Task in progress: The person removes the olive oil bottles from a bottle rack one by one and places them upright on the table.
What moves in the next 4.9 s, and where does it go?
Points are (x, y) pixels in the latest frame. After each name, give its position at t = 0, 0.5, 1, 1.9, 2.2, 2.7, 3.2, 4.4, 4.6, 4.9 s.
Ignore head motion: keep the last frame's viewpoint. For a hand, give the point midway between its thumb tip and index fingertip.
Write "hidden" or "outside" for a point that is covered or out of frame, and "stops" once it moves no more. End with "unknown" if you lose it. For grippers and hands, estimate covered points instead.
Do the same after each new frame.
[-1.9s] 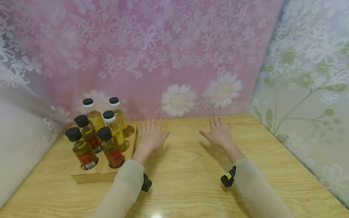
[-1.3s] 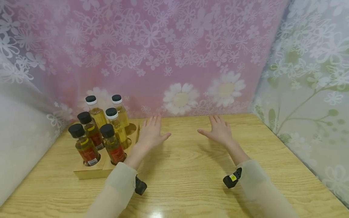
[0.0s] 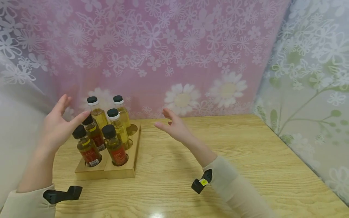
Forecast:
wooden bottle rack: (109, 156) (109, 156) (109, 156) (110, 157) (109, 157) (116, 156) (125, 157) (160, 156) (163, 157) (166, 158)
small red-label olive oil bottle: (115, 147) (115, 147) (115, 147) (115, 147) (115, 147) (123, 147) (134, 147) (172, 148) (175, 149) (179, 150)
tall white-collared olive oil bottle: (119, 128) (119, 128) (119, 128) (119, 129) (119, 129) (126, 127) (135, 127) (171, 125) (174, 125) (178, 127)
tall white-collared olive oil bottle: (123, 113) (123, 113) (123, 113) (123, 114) (123, 114) (129, 113) (137, 111) (166, 112) (168, 113) (172, 114)
tall white-collared olive oil bottle: (99, 115) (99, 115) (99, 115) (98, 116) (98, 116) (105, 115) (114, 116) (145, 114) (147, 114) (150, 115)
small red-label olive oil bottle: (94, 132) (94, 132) (94, 132) (92, 133) (92, 133) (100, 132) (110, 132) (145, 127) (148, 127) (151, 128)
small red-label olive oil bottle: (88, 147) (88, 147) (88, 147) (86, 148) (86, 148) (94, 148) (106, 148) (144, 148) (147, 148) (150, 149)
left hand: (82, 102) (65, 128) (81, 149) (98, 159) (99, 159) (106, 158) (116, 158) (148, 158) (150, 159) (154, 160)
right hand: (163, 115) (147, 129) (140, 144) (136, 154) (136, 154) (142, 155) (152, 155) (186, 156) (189, 157) (193, 158)

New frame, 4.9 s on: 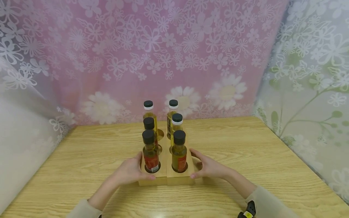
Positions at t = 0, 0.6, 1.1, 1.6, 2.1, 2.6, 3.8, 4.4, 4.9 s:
small red-label olive oil bottle: (179, 153) (182, 154) (182, 154) (182, 154) (182, 154) (183, 154) (224, 125) (235, 125) (235, 125)
right hand: (193, 161) (197, 161) (204, 143) (194, 145) (185, 150) (185, 149) (229, 115) (239, 116) (241, 115)

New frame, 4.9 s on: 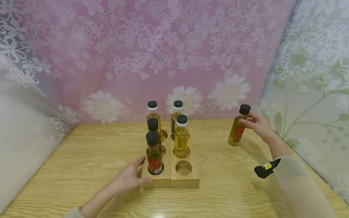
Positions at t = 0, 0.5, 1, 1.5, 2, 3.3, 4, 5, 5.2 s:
tall white-collared olive oil bottle: (182, 137) (182, 137) (182, 137) (182, 137) (182, 137) (182, 137) (182, 135) (210, 122) (218, 123)
right hand: (244, 116) (244, 118) (251, 122) (239, 121) (217, 121) (184, 135) (186, 131) (215, 117) (224, 119)

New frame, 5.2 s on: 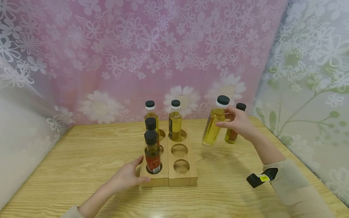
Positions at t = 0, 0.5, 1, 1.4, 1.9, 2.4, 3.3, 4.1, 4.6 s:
tall white-collared olive oil bottle: (215, 121) (233, 127) (245, 132) (248, 134) stops
right hand: (220, 118) (239, 121) (252, 125) (254, 128) (258, 129) (261, 131) (259, 135) (224, 123) (208, 117)

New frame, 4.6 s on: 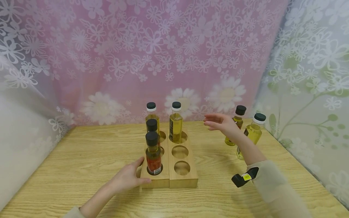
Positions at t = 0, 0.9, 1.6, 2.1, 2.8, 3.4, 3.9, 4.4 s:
tall white-collared olive oil bottle: (176, 123) (176, 123) (176, 123) (176, 123) (180, 121) (187, 114) (198, 115) (215, 120)
right hand: (208, 119) (190, 115) (179, 119) (179, 119) (182, 117) (191, 109) (203, 109) (220, 115)

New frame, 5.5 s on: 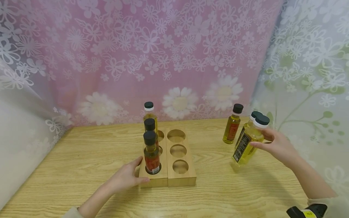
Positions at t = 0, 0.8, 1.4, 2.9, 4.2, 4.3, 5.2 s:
tall white-collared olive oil bottle: (250, 140) (262, 151) (263, 150) stops
right hand: (256, 135) (269, 144) (270, 143) (255, 130) (180, 105) (176, 105) (152, 105)

